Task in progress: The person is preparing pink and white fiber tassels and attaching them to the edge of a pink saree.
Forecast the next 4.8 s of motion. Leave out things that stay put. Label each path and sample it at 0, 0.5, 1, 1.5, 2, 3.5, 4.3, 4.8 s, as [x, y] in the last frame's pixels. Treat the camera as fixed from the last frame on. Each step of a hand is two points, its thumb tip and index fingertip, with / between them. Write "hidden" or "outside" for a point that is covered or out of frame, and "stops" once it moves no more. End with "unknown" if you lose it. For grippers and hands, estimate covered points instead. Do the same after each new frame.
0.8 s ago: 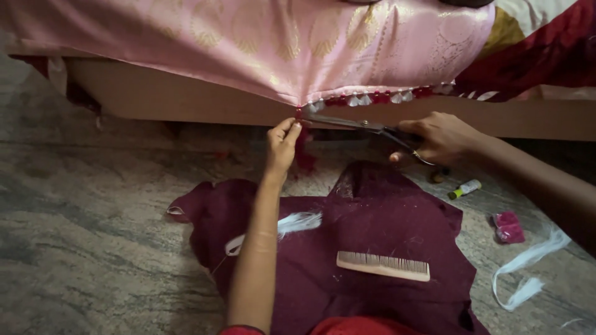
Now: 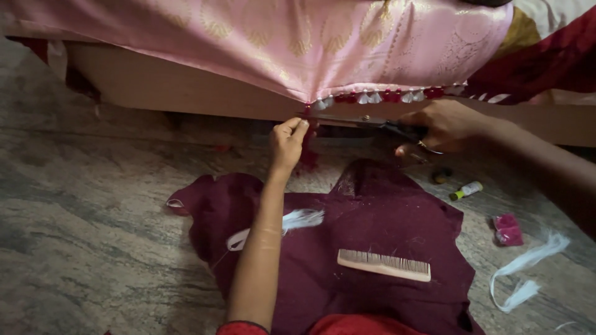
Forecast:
black-handled scissors: [380, 125] [380, 130] [379, 158] [353, 292] [353, 292] [353, 292] [353, 292] hidden
pink fiber bundle: [308, 149] [308, 148] [298, 154] [303, 142] [314, 193] [314, 158] [349, 143] [354, 148]
left hand: [306, 120]/[313, 123] [307, 120]/[316, 122] [294, 127]/[302, 126] [294, 125]/[305, 124] [260, 146]/[267, 143] [305, 107]/[305, 106] [321, 100]/[327, 100] [324, 101]/[318, 95]
right hand: [404, 150]/[398, 131] [412, 146]/[401, 143] [393, 192]/[404, 190] [374, 265]/[370, 259] [346, 215]/[342, 211] [332, 124]/[325, 119] [364, 107]/[364, 109] [381, 100]/[378, 104]

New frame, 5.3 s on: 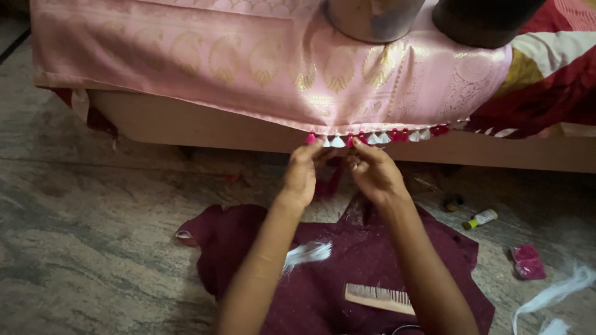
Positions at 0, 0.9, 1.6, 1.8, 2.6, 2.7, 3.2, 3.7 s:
pink fiber bundle: [333, 181] [314, 197] [304, 182] [302, 178] [297, 175] [298, 175] [298, 179] [303, 181]
left hand: [322, 140]/[328, 140] [290, 130]/[290, 133] [292, 133]/[294, 137] stops
right hand: [357, 142]/[355, 142] [313, 171]/[312, 166] [305, 149]/[305, 144] [303, 147]/[303, 143] [309, 147]/[331, 130] [309, 143]/[336, 122] [301, 150]/[313, 136] [306, 155]/[307, 150]

